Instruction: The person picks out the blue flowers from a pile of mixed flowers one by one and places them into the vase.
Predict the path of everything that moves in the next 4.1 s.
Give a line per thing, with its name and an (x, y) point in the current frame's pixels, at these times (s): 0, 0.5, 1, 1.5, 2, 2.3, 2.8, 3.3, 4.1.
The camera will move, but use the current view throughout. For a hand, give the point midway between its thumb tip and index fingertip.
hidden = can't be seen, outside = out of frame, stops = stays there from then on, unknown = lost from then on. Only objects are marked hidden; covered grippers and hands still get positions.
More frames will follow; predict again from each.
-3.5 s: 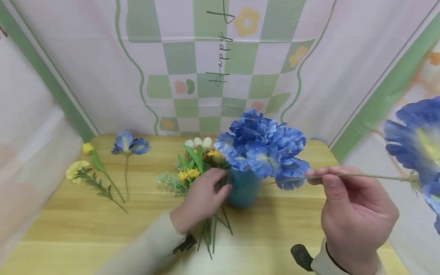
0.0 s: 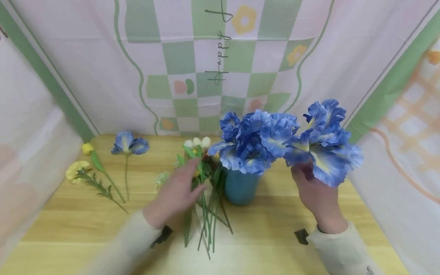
pale yellow carnation: (95, 183) (95, 183) (88, 180) (87, 176) (130, 157) (171, 153) (203, 168) stops
left hand: (212, 171) (123, 192) (111, 194) (106, 192) (133, 166) (173, 170) (215, 187) (148, 182) (138, 184)
right hand: (306, 167) (298, 175) (300, 178) (299, 181) (297, 183) (293, 184) (290, 187) stops

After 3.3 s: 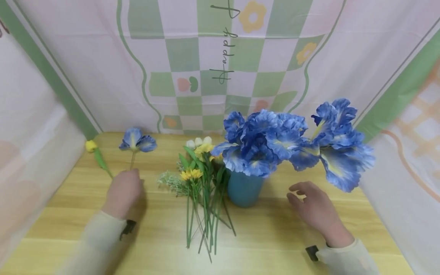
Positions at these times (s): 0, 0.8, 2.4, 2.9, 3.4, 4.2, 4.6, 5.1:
blue iris flower: (134, 150) (135, 150) (256, 166) hidden hidden (391, 228) (328, 189) (287, 164)
left hand: (150, 181) (140, 183) (241, 205) (254, 221) (249, 194) (257, 166) (256, 165) (253, 166)
right hand: (298, 192) (297, 193) (231, 224) unknown

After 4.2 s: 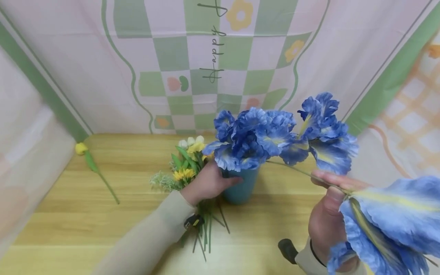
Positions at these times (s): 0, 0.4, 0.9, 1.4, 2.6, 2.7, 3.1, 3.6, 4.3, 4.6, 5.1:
blue iris flower: (375, 218) (319, 185) (278, 160) (283, 156) (278, 149) stops
yellow tulip: (95, 168) (95, 168) (95, 168) (95, 168) (95, 168) (95, 168) (90, 163) (124, 165) (183, 168) (185, 173) (181, 167)
small yellow sunflower sprig: (184, 177) (184, 177) (184, 177) (184, 177) (184, 177) (184, 177) (184, 177) (184, 177) (184, 177) (184, 177) (184, 167)
left hand: (249, 164) (248, 162) (245, 163) (247, 169) (145, 159) (134, 170) (114, 187) unknown

